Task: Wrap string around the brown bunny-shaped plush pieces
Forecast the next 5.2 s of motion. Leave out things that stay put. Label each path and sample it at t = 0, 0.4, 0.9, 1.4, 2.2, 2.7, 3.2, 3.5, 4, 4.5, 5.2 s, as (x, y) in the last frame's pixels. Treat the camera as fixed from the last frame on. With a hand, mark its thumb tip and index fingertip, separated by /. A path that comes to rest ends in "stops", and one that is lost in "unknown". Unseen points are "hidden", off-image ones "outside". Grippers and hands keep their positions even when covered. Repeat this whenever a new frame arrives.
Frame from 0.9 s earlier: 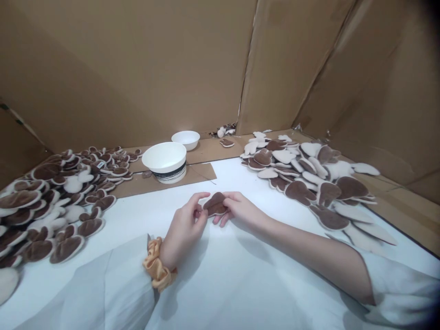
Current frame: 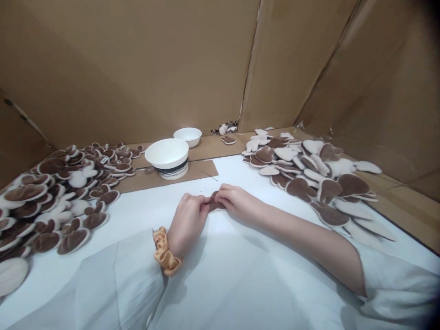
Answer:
brown bunny-shaped plush piece: (214, 202) (217, 197) (220, 198) (222, 197) (219, 197) (219, 199) (219, 195) (217, 195) (213, 195) (212, 196) (218, 192)
left hand: (206, 204)/(214, 204) (219, 202)/(211, 206) (219, 200)/(219, 204) (219, 195)/(216, 202) (214, 196)/(218, 199) (213, 196)/(218, 200) (214, 196)/(216, 201) (213, 195)/(213, 201) (211, 196)/(211, 199) (211, 196)/(210, 199) (190, 180)/(194, 179)
right hand: (221, 198)/(218, 207) (227, 198)/(226, 204) (227, 196)/(225, 202) (228, 194)/(226, 199) (223, 198)/(222, 199) (223, 184)/(222, 185) (216, 202)/(217, 196) (219, 199)/(217, 197) (216, 196)/(215, 201) (214, 198)/(215, 202) (225, 190)/(222, 194)

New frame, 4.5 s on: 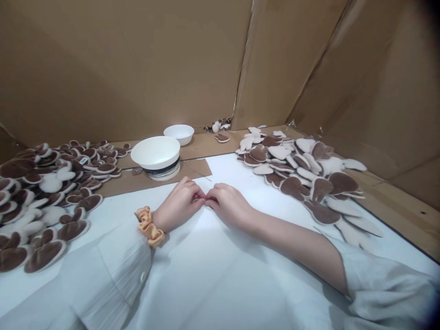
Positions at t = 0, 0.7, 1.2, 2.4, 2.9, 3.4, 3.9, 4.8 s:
brown bunny-shaped plush piece: (206, 198) (212, 194) (220, 175) (172, 207) (175, 207) (173, 219) (166, 226) (165, 229)
large white bowl with dark string wound around it: (157, 158) (157, 158) (157, 158) (157, 158) (157, 158) (157, 158) (156, 175) (146, 183)
left hand: (204, 199)/(204, 201) (181, 182)/(186, 181) (202, 173)/(199, 177) (171, 224)/(174, 223) (169, 229)/(174, 224) (166, 223)/(169, 221) (161, 212)/(166, 215) (156, 214)/(166, 215)
right hand: (208, 200)/(208, 204) (219, 192)/(216, 196) (226, 176)/(224, 179) (181, 205)/(181, 209) (183, 204)/(184, 213) (178, 214)/(180, 219) (169, 224)/(170, 226) (168, 228)/(173, 224)

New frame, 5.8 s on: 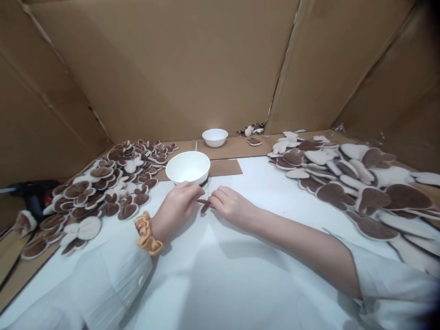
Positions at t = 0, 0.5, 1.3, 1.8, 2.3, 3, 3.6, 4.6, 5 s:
brown bunny-shaped plush piece: (206, 205) (202, 204) (208, 207) (210, 185) (212, 199) (205, 197) (210, 190) (213, 189) (207, 200)
large white bowl with dark string wound around it: (188, 170) (184, 169) (182, 170) (175, 169) stops
left hand: (197, 195)/(204, 197) (198, 192)/(205, 192) (208, 194)/(212, 199) (202, 196)/(205, 199) (204, 201)/(207, 206) (208, 199)/(204, 204) (206, 198)/(206, 204) (209, 195)/(214, 197) (206, 195)/(207, 202)
right hand: (209, 205)/(212, 206) (210, 201)/(206, 205) (210, 206)/(210, 209) (217, 187)/(216, 191) (213, 199)/(215, 204) (214, 196)/(211, 201) (217, 190)/(217, 196) (219, 190)/(219, 195) (214, 201)/(215, 205)

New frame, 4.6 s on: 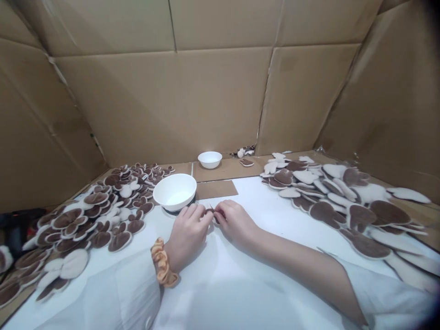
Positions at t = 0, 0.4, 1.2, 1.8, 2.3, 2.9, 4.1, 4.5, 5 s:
brown bunny-shaped plush piece: (211, 213) (205, 225) (214, 212) (217, 215) (216, 205) (215, 208) (214, 212) (213, 212) (214, 220)
right hand: (217, 213)/(217, 219) (212, 225)/(213, 230) (218, 212)/(216, 214) (216, 216)/(214, 216) (218, 206)/(215, 207) (217, 208)/(213, 208) (213, 210)/(217, 213) (213, 210)/(217, 213) (213, 218)/(209, 221)

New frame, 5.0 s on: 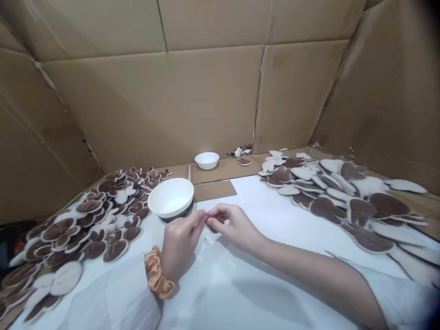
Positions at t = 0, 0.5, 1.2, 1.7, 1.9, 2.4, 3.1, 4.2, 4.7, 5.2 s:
brown bunny-shaped plush piece: (213, 223) (216, 211) (207, 217) (214, 218) (212, 214) (214, 216) (217, 221) (215, 222) (216, 219) (224, 211)
left hand: (203, 220)/(205, 220) (202, 216)/(199, 217) (202, 219)/(207, 221) (208, 218)/(210, 225) (207, 219)/(211, 220) (204, 222)/(206, 221) (211, 224)/(206, 223) (203, 223)/(204, 229) (202, 230)/(209, 229) (203, 222)/(207, 226)
right hand: (211, 221)/(208, 223) (216, 211)/(222, 210) (210, 213)/(211, 218) (216, 220)/(217, 223) (215, 214)/(214, 219) (210, 209)/(211, 214) (214, 225)/(215, 230) (217, 220)/(214, 221) (211, 218)/(217, 222) (222, 218)/(218, 212)

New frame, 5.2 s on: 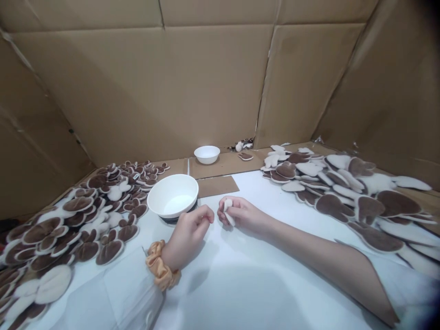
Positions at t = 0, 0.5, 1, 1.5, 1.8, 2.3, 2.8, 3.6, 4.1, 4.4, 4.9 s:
brown bunny-shaped plush piece: (228, 210) (228, 203) (234, 215) (229, 223) (222, 229) (221, 226) (225, 227) (226, 233) (223, 233) stops
large white bowl with dark string wound around it: (173, 198) (173, 198) (172, 191) (179, 179) stops
left hand: (205, 222)/(210, 226) (212, 231)/(223, 220) (177, 208)/(180, 199) (196, 208)/(198, 200) (220, 229)/(219, 221) (220, 231)/(217, 218) (224, 234)/(224, 232) (223, 236)/(218, 236) (225, 239)/(221, 239) (224, 242)/(219, 240) (221, 235)/(216, 239)
right hand: (226, 217)/(222, 211) (230, 206)/(228, 198) (231, 224)/(224, 211) (239, 224)/(238, 222) (236, 228)/(231, 216) (224, 232)/(227, 229) (226, 236)/(227, 232) (229, 238)/(227, 236) (227, 243)/(227, 236) (232, 235)/(233, 235) (229, 235)/(224, 215)

